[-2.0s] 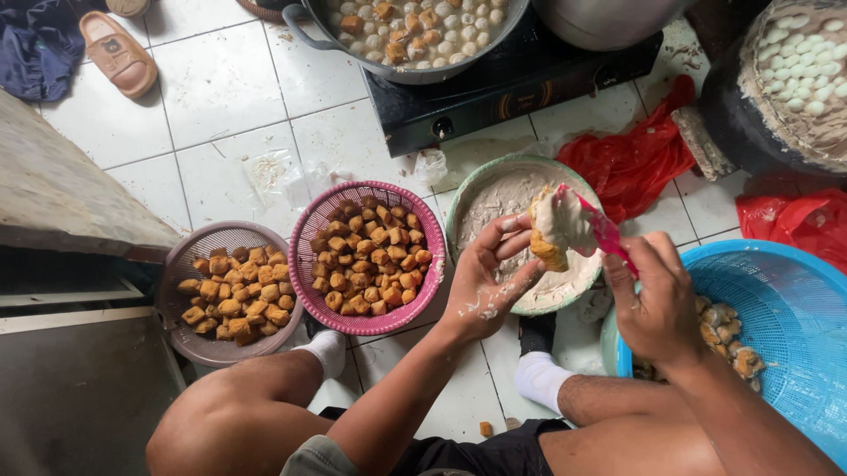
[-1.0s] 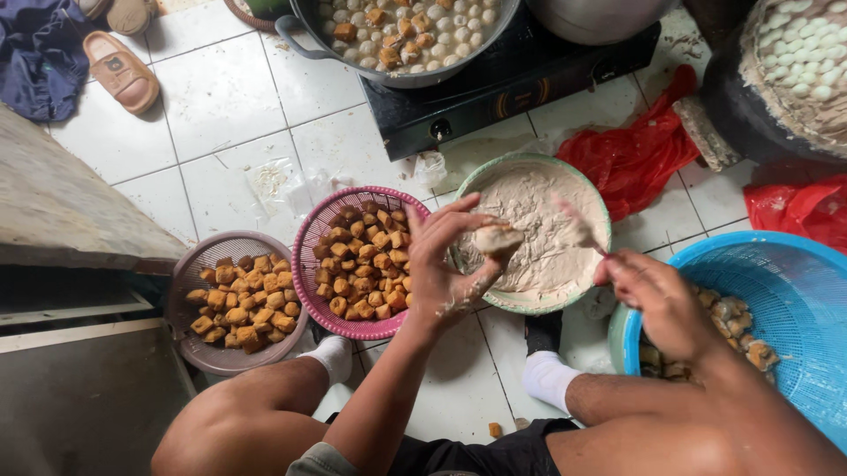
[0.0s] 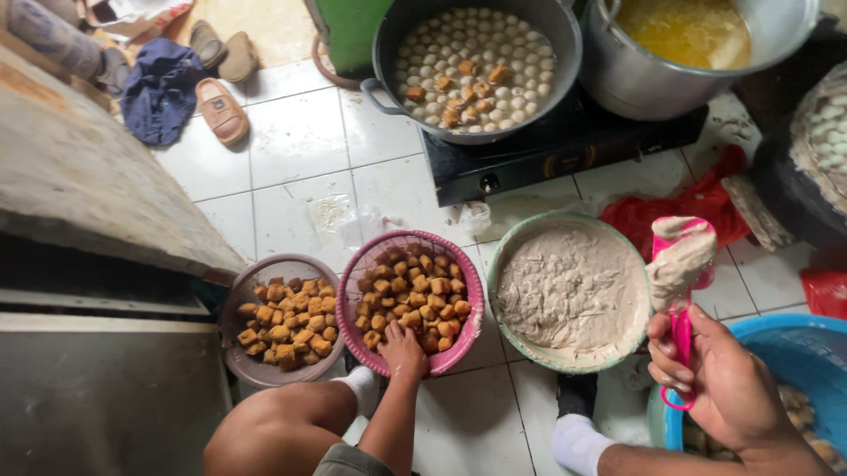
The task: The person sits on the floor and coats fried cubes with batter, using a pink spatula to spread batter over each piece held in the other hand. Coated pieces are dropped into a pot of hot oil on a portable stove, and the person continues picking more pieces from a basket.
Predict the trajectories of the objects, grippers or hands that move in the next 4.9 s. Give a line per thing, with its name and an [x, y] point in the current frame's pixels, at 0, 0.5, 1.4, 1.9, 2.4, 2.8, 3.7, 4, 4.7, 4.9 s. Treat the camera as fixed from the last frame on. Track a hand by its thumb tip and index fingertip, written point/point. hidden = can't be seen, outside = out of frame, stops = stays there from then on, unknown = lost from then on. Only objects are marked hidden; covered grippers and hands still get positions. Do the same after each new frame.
pink spatula: [679, 301] [666, 294] [666, 295] [658, 289] [639, 288] [597, 295] [610, 330] [618, 293] [651, 312] [600, 299]
fried tofu cube: hidden hidden [601, 337] [597, 320] [587, 306] [569, 297] [528, 281] [507, 281] hidden hidden
left hand: [414, 341]/[404, 317] [457, 278]/[445, 256] [610, 350]/[604, 322] [575, 314]/[596, 315] [562, 296]/[566, 298] [560, 298]/[563, 286] [524, 290]/[505, 252] [524, 308]/[491, 254] [456, 222]/[429, 199] [439, 319]/[415, 282]
right hand: [693, 310]/[654, 335] [658, 310]/[635, 325] [632, 343]/[622, 329] [625, 331]/[618, 321] [619, 321]/[605, 321] [625, 328]/[592, 327] [626, 346]/[638, 336] [648, 326]/[616, 336] [667, 325]/[628, 343] [624, 333]/[617, 325]

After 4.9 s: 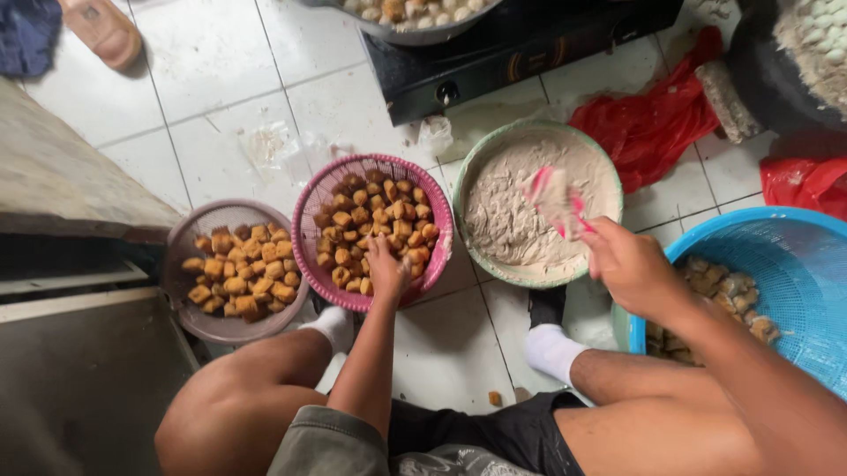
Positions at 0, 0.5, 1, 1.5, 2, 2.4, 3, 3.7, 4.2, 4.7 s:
pink spatula: [572, 216] [534, 271] [575, 258] [626, 223] [649, 218] [608, 232] [647, 204] [596, 234] [660, 223] [666, 222]
fried tofu cube: hidden hidden hidden [551, 237] [587, 268] [539, 223] [570, 222] [515, 225] [469, 152] hidden
left hand: [407, 251]/[376, 215] [381, 257]/[373, 251] [383, 261]/[377, 253] [549, 240]/[549, 230] [579, 262]/[590, 255] [544, 224]/[544, 219] [570, 259]/[565, 194] [534, 232]/[530, 192] [475, 167]/[470, 156] [360, 206]/[343, 197]
right hand: [597, 248]/[589, 241] [546, 281]/[545, 283] [585, 272]/[574, 272] [587, 267]/[608, 262] [616, 262]/[619, 254] [617, 249]/[591, 270] [652, 238]/[669, 221] [621, 265]/[618, 252] [677, 241]/[636, 262] [684, 238]/[640, 260]

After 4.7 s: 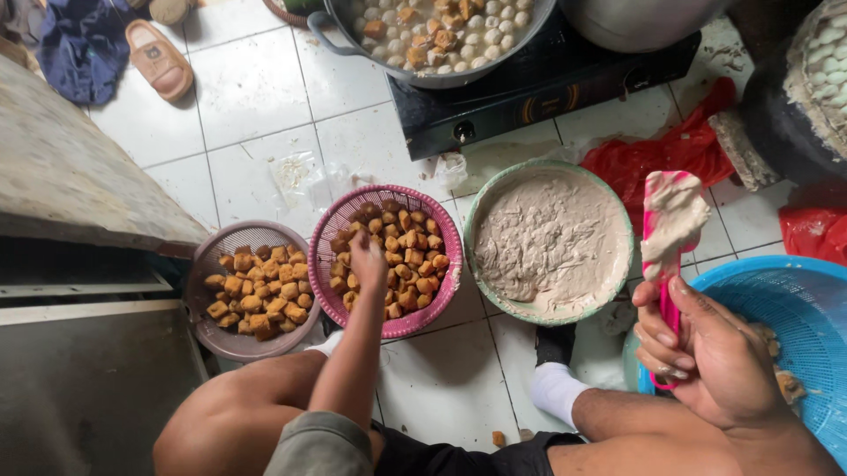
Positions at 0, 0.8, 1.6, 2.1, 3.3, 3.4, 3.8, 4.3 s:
pink spatula: [667, 264] [650, 260] [645, 245] [625, 244] [626, 247] [644, 242] [599, 256] [616, 261]
fried tofu cube: hidden [480, 239] [596, 283] [578, 287] [525, 248] [516, 237] [510, 239] [486, 47]
left hand: [375, 233]/[359, 224] [478, 240]/[476, 237] [596, 309]/[579, 268] [560, 282]/[577, 274] [538, 267]/[527, 232] [524, 253]/[512, 222] [514, 256]/[508, 225] [493, 106]/[479, 93]
right hand: [685, 281]/[641, 301] [627, 304]/[624, 299] [608, 285]/[603, 283] [607, 282]/[592, 281] [637, 273]/[653, 264] [642, 272]/[656, 266] [617, 289]/[621, 287] [645, 297]/[624, 312]

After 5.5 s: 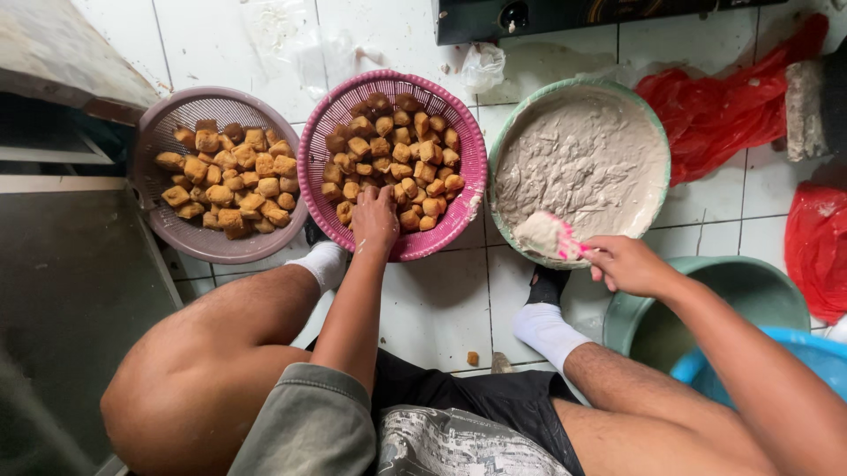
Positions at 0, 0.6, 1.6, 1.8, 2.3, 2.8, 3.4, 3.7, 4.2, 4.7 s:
pink spatula: [566, 243] [694, 232] [660, 241] [678, 235] [732, 242] [655, 265] [704, 231] [728, 239] [625, 238] [577, 255]
fried tofu cube: hidden [494, 168] [650, 201] [637, 210] [655, 205] [585, 200] [517, 170] hidden hidden hidden
left hand: [394, 199]/[391, 182] [504, 165]/[495, 170] [622, 215]/[622, 212] [616, 227]/[621, 217] [648, 255]/[635, 189] [584, 216]/[586, 175] [549, 149]/[539, 147] [516, 7]/outside [408, 215]/[400, 186] [408, 227]/[396, 211]
right hand: [589, 254]/[582, 258] [666, 267]/[663, 265] [685, 270]/[656, 265] [693, 266]/[688, 255] [728, 277]/[749, 267] [676, 289]/[690, 275] [719, 258]/[676, 273] [741, 259]/[689, 278] [664, 268]/[651, 251] [606, 274]/[595, 267]

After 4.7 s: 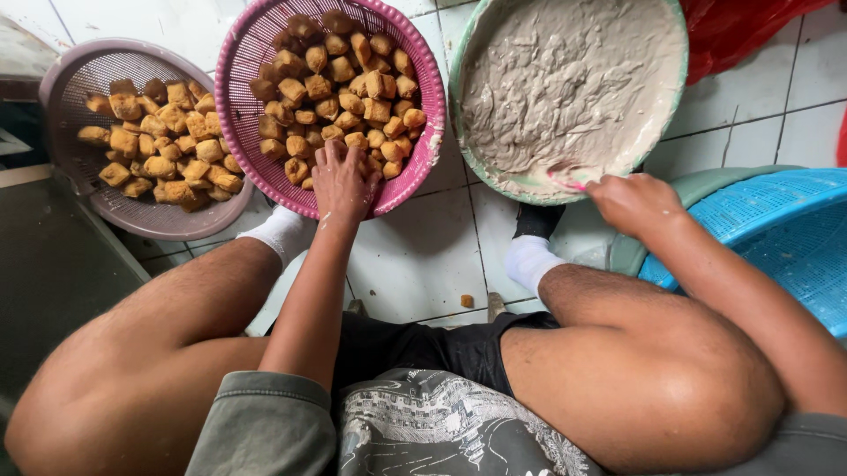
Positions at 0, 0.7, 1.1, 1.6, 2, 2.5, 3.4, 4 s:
pink spatula: [574, 182] [691, 133] [771, 165] [755, 151] [696, 163] [675, 167] [694, 157] [752, 153]
fried tofu cube: hidden [471, 102] [671, 204] [652, 204] [607, 116] [618, 139] [534, 71] hidden
left hand: [377, 175]/[360, 158] [477, 123]/[463, 113] [642, 249]/[666, 204] [620, 187]/[640, 177] [560, 107]/[582, 106] [562, 142]/[585, 139] [528, 118]/[511, 47] outside
right hand: [607, 202]/[596, 194] [673, 176]/[668, 182] [670, 219]/[689, 196] [682, 215]/[682, 181] [714, 184]/[653, 211] [705, 214]/[681, 191] [709, 199]/[655, 204] [775, 177]/[698, 197]

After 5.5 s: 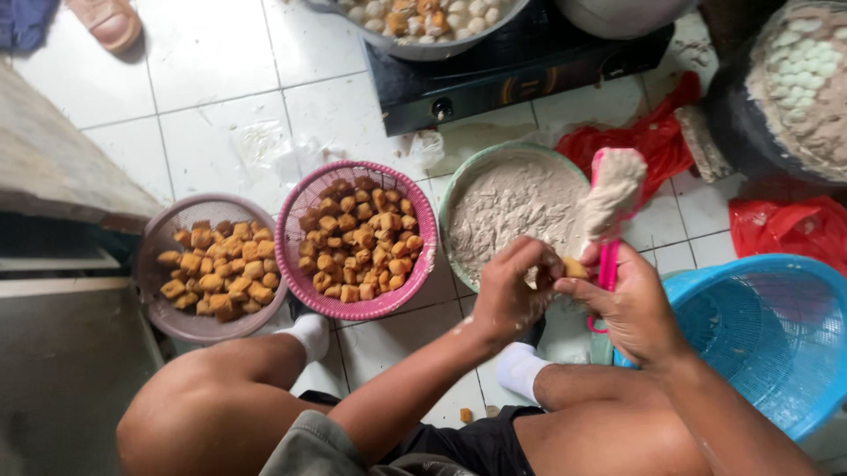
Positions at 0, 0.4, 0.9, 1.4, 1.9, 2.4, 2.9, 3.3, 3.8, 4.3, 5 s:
pink spatula: [611, 231] [622, 236] [590, 247] [594, 225] [604, 221] [561, 228] [612, 221] [599, 217] [523, 275] [523, 277] [557, 237]
fried tofu cube: [569, 268] [573, 275] [530, 228] [573, 237] [502, 204] [505, 216] [460, 66] hidden hidden hidden hidden
left hand: [556, 280]/[547, 265] [570, 282]/[582, 258] [527, 228]/[527, 230] [562, 274]/[524, 188] [511, 226]/[456, 140] [508, 233]/[450, 147] [454, 109]/[418, 107] [387, 214]/[364, 193] [358, 275]/[352, 249] [358, 258]/[347, 249] [507, 268]/[502, 247]
right hand: [573, 281]/[585, 265] [598, 282]/[592, 271] [602, 265]/[566, 281] [601, 254]/[590, 248] [609, 254]/[619, 239] [590, 249]/[570, 257] [624, 238]/[591, 251] [608, 234]/[580, 237] [545, 290]/[543, 289] [538, 298]/[530, 292] [522, 281]/[532, 276]

